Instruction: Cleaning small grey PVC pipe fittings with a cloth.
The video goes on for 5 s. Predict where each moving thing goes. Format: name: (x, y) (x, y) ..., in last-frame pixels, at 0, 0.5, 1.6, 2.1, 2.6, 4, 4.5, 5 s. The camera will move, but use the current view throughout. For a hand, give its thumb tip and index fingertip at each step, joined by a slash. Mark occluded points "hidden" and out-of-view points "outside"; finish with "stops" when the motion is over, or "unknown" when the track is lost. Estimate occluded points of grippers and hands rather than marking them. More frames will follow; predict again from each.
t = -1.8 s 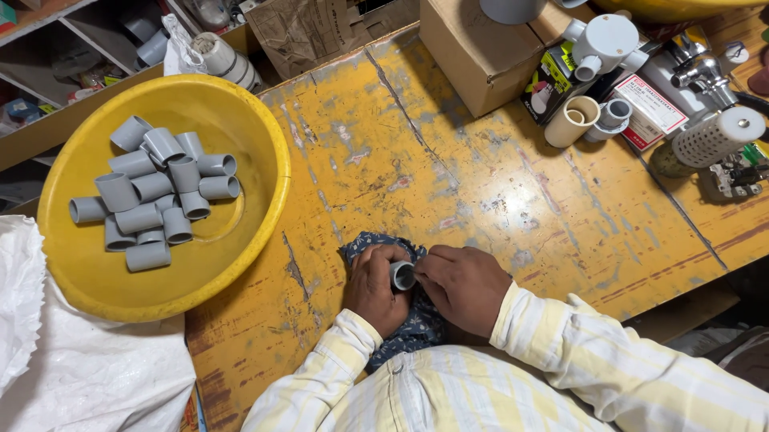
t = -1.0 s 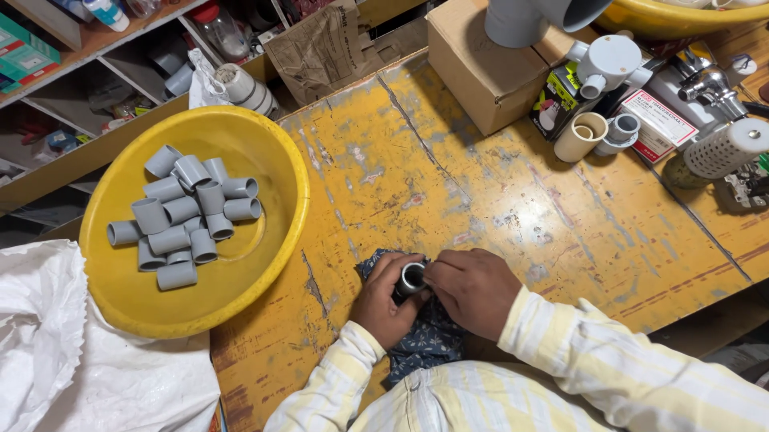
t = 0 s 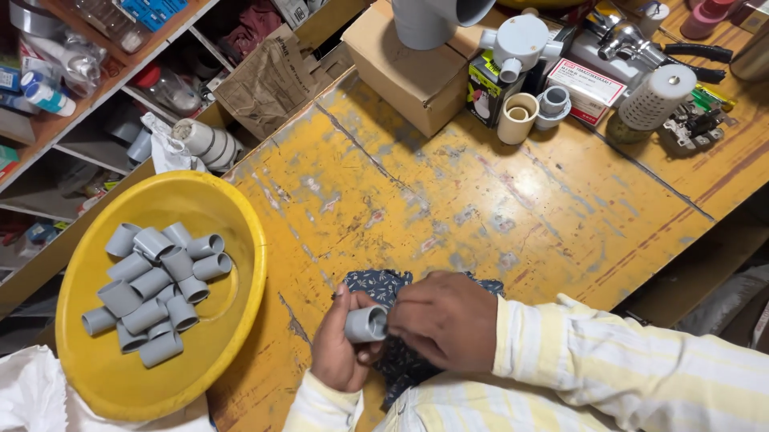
small grey PVC pipe fitting: (365, 324) (380, 320) (380, 320) (381, 321) (383, 320) (380, 298) (383, 302) (382, 308)
left hand: (336, 287)/(370, 313) (355, 285)/(383, 309) (357, 285)/(384, 312) (361, 286)/(384, 314) (364, 287)/(387, 311) (352, 285)/(377, 284) (357, 284)/(386, 301) (355, 285)/(386, 304)
right hand: (400, 340)/(394, 328) (404, 323)/(404, 318) (405, 323)/(399, 317) (399, 330)/(390, 324) (400, 339)/(394, 330) (401, 311)/(394, 302) stops

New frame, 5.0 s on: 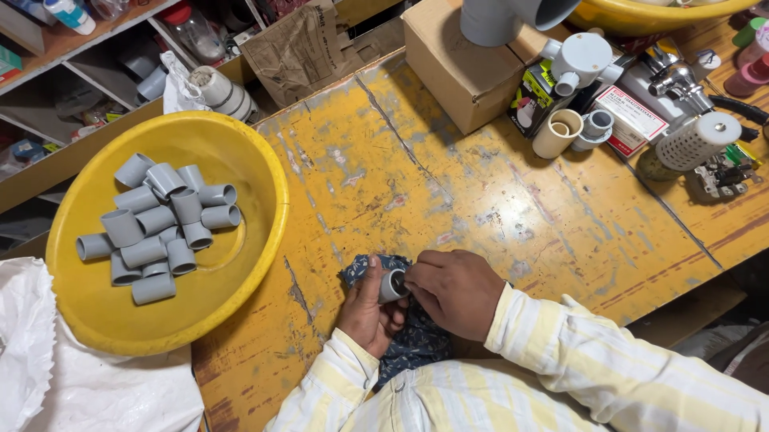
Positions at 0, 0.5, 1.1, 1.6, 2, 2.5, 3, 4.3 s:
left hand: (370, 258)/(396, 283) (370, 258)/(396, 284) (384, 275)/(397, 278) (393, 292)/(399, 274) (389, 294)/(399, 275) (381, 283)/(393, 274) (374, 256)/(388, 257) (375, 287)/(373, 281)
right hand: (413, 291)/(411, 284) (417, 295)/(413, 286) (421, 300)/(419, 291) (426, 301)/(424, 292) (425, 306)/(424, 298) (424, 308)/(425, 301) (413, 276)/(413, 268) (413, 290)/(412, 283)

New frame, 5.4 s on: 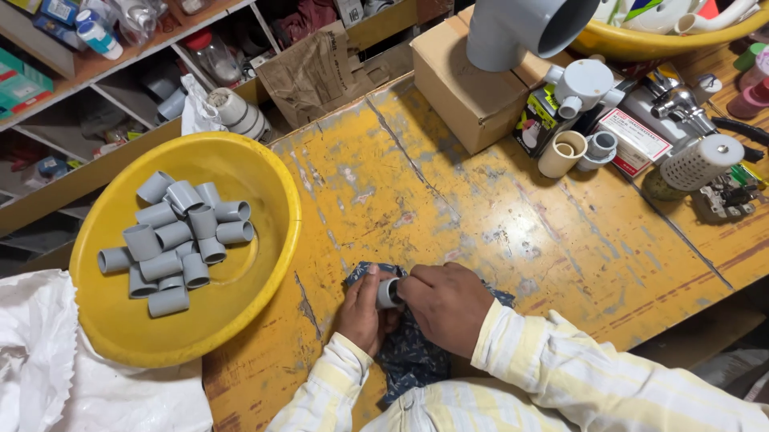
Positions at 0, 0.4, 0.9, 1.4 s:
small grey PVC pipe fitting: (389, 293) (388, 291) (365, 278) (346, 294)
left hand: (370, 267)/(395, 282) (368, 263)/(392, 286) (338, 264)/(365, 273) (320, 278)/(344, 284)
right hand: (409, 298)/(411, 292) (407, 297)/(411, 292) (446, 251)/(447, 230) (451, 241)/(451, 214)

